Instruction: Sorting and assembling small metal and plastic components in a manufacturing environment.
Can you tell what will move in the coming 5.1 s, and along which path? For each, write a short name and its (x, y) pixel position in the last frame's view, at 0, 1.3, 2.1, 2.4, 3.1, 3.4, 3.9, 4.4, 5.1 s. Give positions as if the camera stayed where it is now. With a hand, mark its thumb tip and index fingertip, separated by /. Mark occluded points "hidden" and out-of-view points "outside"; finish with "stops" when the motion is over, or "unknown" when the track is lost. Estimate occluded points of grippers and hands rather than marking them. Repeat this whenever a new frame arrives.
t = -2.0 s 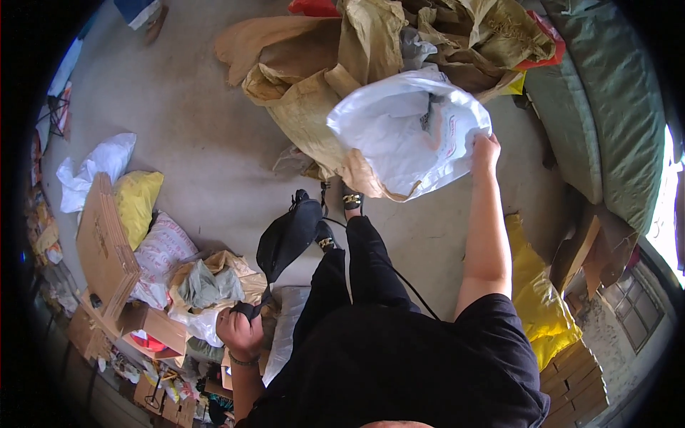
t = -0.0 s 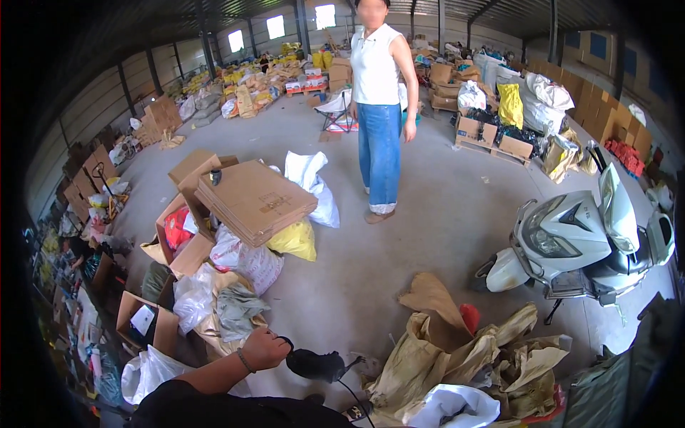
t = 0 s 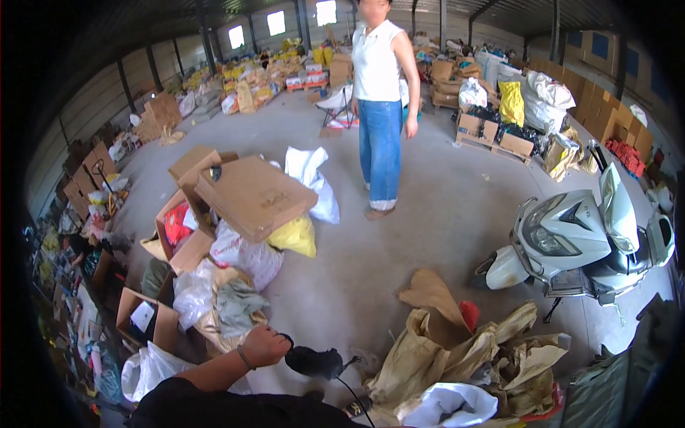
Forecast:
white woven sack with blue print: (449, 407) (348, 408) (421, 395) (435, 410) (417, 400) (355, 423) outside hidden hidden
black waist pouch with strap: (314, 362) (274, 369) (294, 370) (289, 382) outside hidden hidden hidden hidden
left hand: (281, 349)/(281, 348) (270, 343)/(280, 331) (257, 377)/(251, 378) (241, 379)/(236, 382) outside unknown
right hand: (420, 394)/(423, 393) (278, 352)/(287, 336) (411, 394)/(414, 412) (459, 420)/(455, 420) (441, 427)/(440, 424) (401, 426)/(399, 422) outside unknown

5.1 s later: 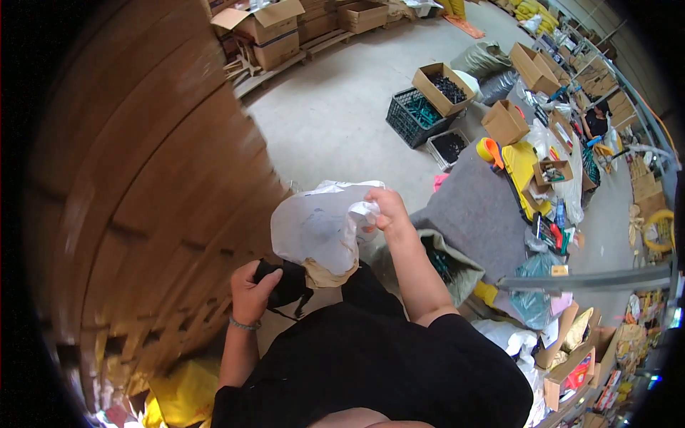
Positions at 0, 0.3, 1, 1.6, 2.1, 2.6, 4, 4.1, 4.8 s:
white woven sack with blue print: (321, 228) (344, 136) (365, 47) (409, 22) (447, 23) (483, 40) (486, 61) stops
black waist pouch with strap: (287, 284) (332, 149) (335, 23) outside outside (461, 6) (471, 43) (470, 44) (464, 50)
left hand: (278, 272)/(269, 281) (308, 144)/(305, 150) (319, 13)/(317, 13) outside outside outside (468, 27)/(467, 24) (467, 28)/(466, 25) (462, 32)/(462, 29)
right hand: (367, 194)/(368, 190) (362, 131)/(360, 127) (390, 56)/(392, 57) (417, 33)/(417, 33) (449, 30)/(450, 32) (478, 43)/(479, 45) (448, 76)/(444, 83) (450, 78)/(448, 86) (471, 84)/(478, 93)

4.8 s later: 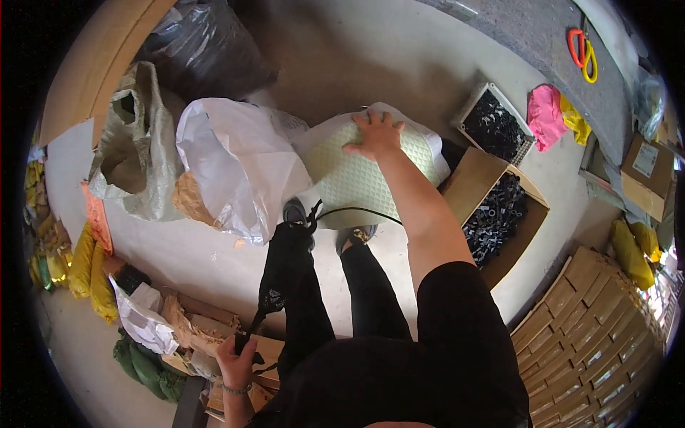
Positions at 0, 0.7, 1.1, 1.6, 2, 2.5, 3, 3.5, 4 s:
white woven sack with blue print: (238, 166) (238, 166) (261, 151) (260, 116) (265, 78) (223, 77) (247, 78) stops
black waist pouch with strap: (285, 265) (251, 283) (220, 280) (157, 238) (163, 226) (128, 222) hidden (551, 342) (484, 261)
stool with pale green cushion: (369, 166) (380, 186) (393, 178) stops
left hand: (254, 340)/(250, 350) (242, 347)/(235, 357) (216, 335)/(202, 346) (157, 303)/(149, 312) (155, 299)/(143, 305) (125, 294)/(117, 302) unknown
right hand: (349, 151)/(359, 116) (361, 146)/(370, 116) (260, 181)/(279, 160) (254, 126)/(253, 133) (248, 78)/(257, 84) (189, 142)/(210, 116) (121, 326)/(90, 260) (543, 355)/(544, 339) (517, 282)/(505, 282)

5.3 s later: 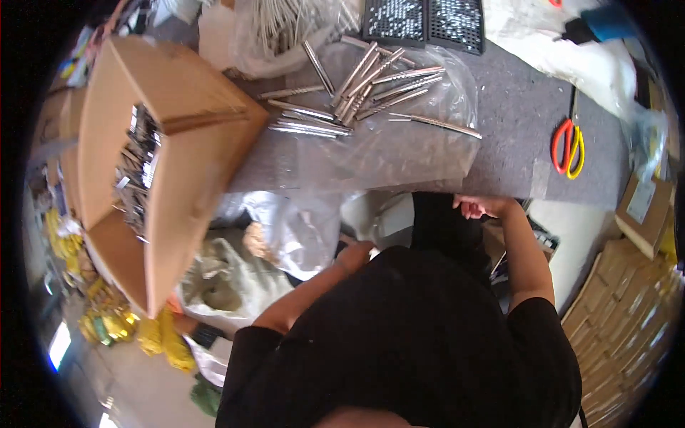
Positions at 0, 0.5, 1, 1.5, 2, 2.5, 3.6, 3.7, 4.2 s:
white woven sack with blue print: (294, 230) (294, 230) (315, 186) (345, 187) (342, 178) (321, 192) (336, 176) (342, 176) (362, 194)
left hand: (370, 257)/(372, 249) (361, 246)/(337, 238) (317, 185)/(317, 188) (356, 189)/(348, 194) (345, 188)/(335, 193) (300, 195)/(297, 191) (322, 176)/(318, 174) (352, 162)/(351, 159) (345, 155)/(343, 149)
right hand: (454, 215)/(459, 222) (371, 235)/(352, 226) (359, 183)/(350, 167) (364, 188)/(368, 160) (359, 154)/(364, 146) (348, 170)/(337, 167) (362, 171)/(368, 164) (339, 153)/(340, 144) (333, 156)/(335, 148)

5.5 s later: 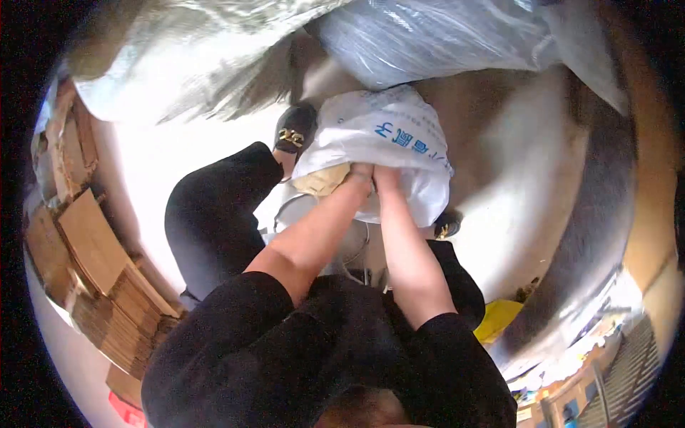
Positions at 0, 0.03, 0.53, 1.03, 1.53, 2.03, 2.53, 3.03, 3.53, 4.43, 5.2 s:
white woven sack with blue print: (377, 150) (382, 152) (481, 239) stops
bunch of short metal rods: hidden hidden hidden (379, 162) (552, 391) (522, 355) stops
left hand: (386, 137)/(388, 144) (385, 138)/(386, 145) (380, 158)/(383, 165) (365, 165)/(385, 169) (531, 403)/(545, 382) (546, 356)/(541, 358) (560, 427)/(580, 386) outside outside (412, 417)/(420, 421) (437, 375)/(449, 372)
right hand: (380, 144)/(389, 138) (381, 144)/(391, 137) (388, 162)/(380, 165) (384, 179)/(385, 175) (536, 404)/(551, 385) (538, 352)/(542, 340) (530, 366)/(540, 357) (517, 385)/(529, 377) (498, 385)/(507, 378) (369, 369)/(387, 377) (370, 298)/(372, 295)

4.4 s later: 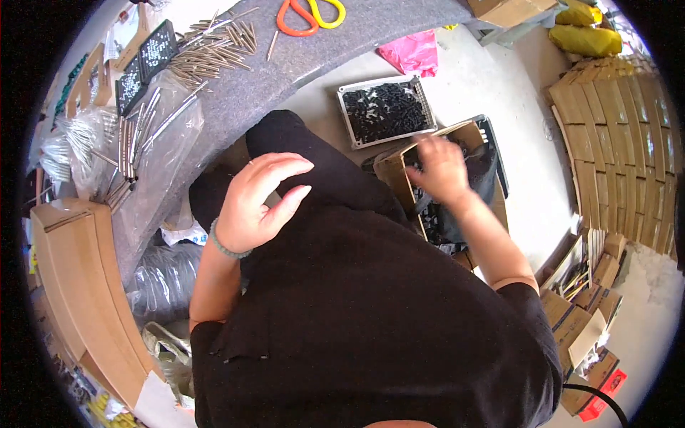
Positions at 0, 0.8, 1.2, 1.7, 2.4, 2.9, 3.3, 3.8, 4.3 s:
large red and yellow scissors: (310, 13) (310, 13) (310, 13) (311, 6) outside stops
long thin metal rods: (174, 114) (174, 114) (174, 114) (174, 114) (188, 103) (195, 113) (190, 119) (195, 113) (196, 113)
left hand: (302, 189)/(304, 169) (227, 217)/(224, 200) (151, 200)/(132, 177) (189, 147)/(179, 140) (186, 119)/(183, 110) (205, 105)/(199, 103) (204, 110)/(198, 108) stops
right hand: (412, 169)/(420, 136) (376, 165)/(378, 160) (385, 146)/(387, 140) (321, 13)/outside (209, 93)/(200, 75) (219, 84)/(218, 77) (221, 88)/(217, 81) (216, 98)/(214, 89) (218, 99)/(215, 90)

